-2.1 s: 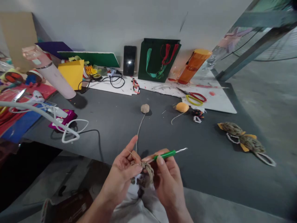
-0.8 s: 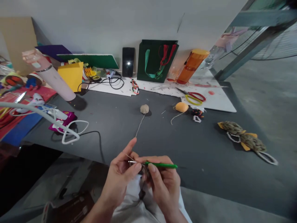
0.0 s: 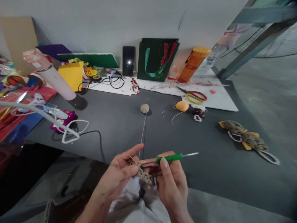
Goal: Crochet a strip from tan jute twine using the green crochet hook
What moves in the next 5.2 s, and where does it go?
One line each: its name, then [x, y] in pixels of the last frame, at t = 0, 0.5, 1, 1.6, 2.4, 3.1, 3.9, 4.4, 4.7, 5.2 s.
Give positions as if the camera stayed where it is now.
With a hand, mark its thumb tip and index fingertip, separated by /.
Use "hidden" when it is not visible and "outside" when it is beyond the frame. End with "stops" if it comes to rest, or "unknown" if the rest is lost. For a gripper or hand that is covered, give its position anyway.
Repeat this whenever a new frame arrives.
green crochet hook: [168, 159] [165, 160] [163, 157] [157, 177] [157, 177] [164, 163] [164, 162] [170, 170] [171, 159] [165, 175]
crocheted tan jute strip: [144, 175] [148, 171] [148, 165] [143, 166] [143, 171] [147, 173] [146, 177] [149, 174] [149, 180] [149, 176]
left hand: [139, 167]/[142, 146] [138, 170]/[129, 142] [144, 159]/[122, 128] [142, 156]/[122, 131] [144, 161]/[128, 133] [145, 165]/[138, 139] [143, 163]/[140, 141] [143, 162]/[135, 138] [144, 165]/[142, 143] [145, 164]/[138, 140]
right hand: [161, 159]/[157, 159] [157, 158]/[155, 160] [153, 153]/[151, 155] [146, 164]/[143, 164] [148, 167]/[145, 166] [156, 159]/[153, 161] [157, 159]/[154, 161] [159, 167]/[154, 164] [164, 160]/[159, 162] [154, 170]/[150, 167]

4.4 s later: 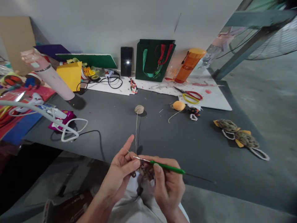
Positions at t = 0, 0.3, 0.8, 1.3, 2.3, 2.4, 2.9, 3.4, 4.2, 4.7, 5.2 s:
green crochet hook: [166, 167] [166, 156] [161, 171] [173, 166] [166, 166] [160, 172] [171, 153] [177, 176] [174, 172] [167, 171] [172, 166]
crocheted tan jute strip: [146, 170] [146, 176] [145, 172] [146, 179] [148, 170] [147, 171] [150, 167] [152, 171] [151, 171] [148, 172] [147, 172]
left hand: [140, 160]/[133, 136] [141, 162]/[139, 142] [142, 161]/[136, 139] [142, 165]/[142, 144] [144, 165]/[132, 135] [145, 164]/[132, 134] [146, 166]/[135, 137] [144, 165]/[135, 137] [142, 164]/[140, 142] [144, 166]/[137, 138] [142, 163]/[138, 140]
right hand: [155, 164]/[150, 161] [160, 157]/[155, 159] [151, 167]/[147, 164] [164, 163]/[160, 163] [154, 161]/[152, 159] [151, 164]/[150, 161] [165, 152]/[161, 156] [162, 172]/[158, 171] [161, 169]/[157, 165] [155, 168]/[152, 166] [165, 163]/[161, 161]

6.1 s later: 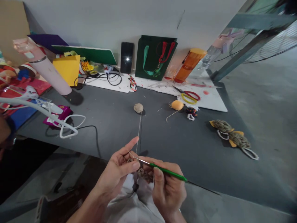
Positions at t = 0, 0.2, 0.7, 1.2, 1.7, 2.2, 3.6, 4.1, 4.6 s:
green crochet hook: [166, 172] [170, 168] [157, 161] [154, 151] [137, 127] [137, 127] [137, 127] [159, 150] [167, 154]
crocheted tan jute strip: [145, 173] [143, 179] [141, 171] [142, 165] [135, 154] [157, 140] [151, 140] [145, 154] [149, 158]
left hand: [141, 163]/[137, 139] [140, 166]/[141, 143] [146, 169]/[142, 142] [139, 151]/[133, 131] [108, 138]/[94, 121] [117, 131]/[111, 118] [124, 136]/[123, 126] [138, 144]/[131, 125] [146, 154]/[132, 127]
right hand: [156, 167]/[147, 162] [161, 166]/[157, 164] [150, 158]/[147, 160] [144, 151]/[140, 152] [149, 158]/[153, 165] [203, 142]/[199, 145] [176, 152]/[175, 142] [150, 150]/[144, 147] [155, 152]/[152, 151]

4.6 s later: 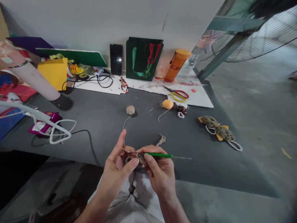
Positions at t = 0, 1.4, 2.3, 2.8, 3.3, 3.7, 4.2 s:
green crochet hook: [155, 155] [157, 147] [159, 148] [160, 149] [160, 150] [160, 152] [161, 155]
crocheted tan jute strip: [141, 160] [143, 159] [142, 162] [142, 163] [143, 164] [143, 164] [143, 166]
left hand: [137, 157]/[124, 130] [135, 158]/[128, 135] [135, 161]/[130, 138] [134, 162]/[129, 137] stops
right hand: [146, 154]/[143, 153] [151, 146]/[149, 149] [153, 147]/[151, 151] [153, 148]/[151, 152] [153, 152]/[151, 154] [152, 152]/[151, 155] [150, 156]/[148, 159]

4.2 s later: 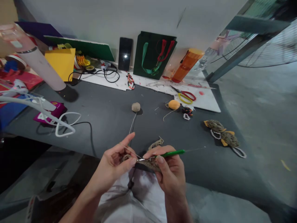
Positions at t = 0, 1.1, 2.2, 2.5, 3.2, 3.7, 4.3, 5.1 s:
green crochet hook: [171, 154] [170, 171] [156, 177] [153, 173] [170, 166] [158, 160] [164, 162] [149, 172]
crocheted tan jute strip: [148, 164] [145, 161] [143, 158] [141, 159] [144, 164] [143, 165] [143, 166] [133, 166]
left hand: [138, 158]/[135, 134] [134, 156]/[130, 133] [132, 157]/[112, 131] [135, 156]/[117, 131] [137, 156]/[134, 136] [139, 160]/[135, 136] [135, 159]/[133, 136] [136, 159]/[131, 134]
right hand: [156, 154]/[154, 157] [149, 164]/[145, 163] [146, 171]/[145, 163] [145, 166]/[141, 163] [160, 166]/[157, 162] [150, 160]/[148, 159] [156, 159]/[154, 160] [139, 165]/[138, 164]

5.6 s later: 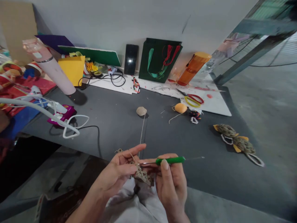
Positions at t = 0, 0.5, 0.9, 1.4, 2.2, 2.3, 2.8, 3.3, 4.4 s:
green crochet hook: [169, 161] [157, 154] [160, 153] [156, 168] [164, 167] [155, 176] [161, 155] [164, 166] [161, 161]
crocheted tan jute strip: [142, 175] [145, 168] [146, 166] [143, 167] [145, 169] [142, 170] [144, 177] [147, 173] [148, 179]
left hand: [140, 168]/[144, 147] [142, 162]/[136, 139] [140, 160]/[134, 138] [144, 159]/[130, 132] [145, 160]/[137, 137] [143, 158]/[135, 136] [141, 165]/[144, 144] [141, 164]/[134, 136] [144, 166]/[141, 142]
right hand: [163, 160]/[157, 160] [151, 154]/[149, 155] [152, 153]/[150, 153] [147, 164]/[144, 161] [153, 163]/[150, 161] [145, 167]/[143, 166] [160, 153]/[154, 154] [154, 163]/[150, 161] [157, 159]/[153, 160]

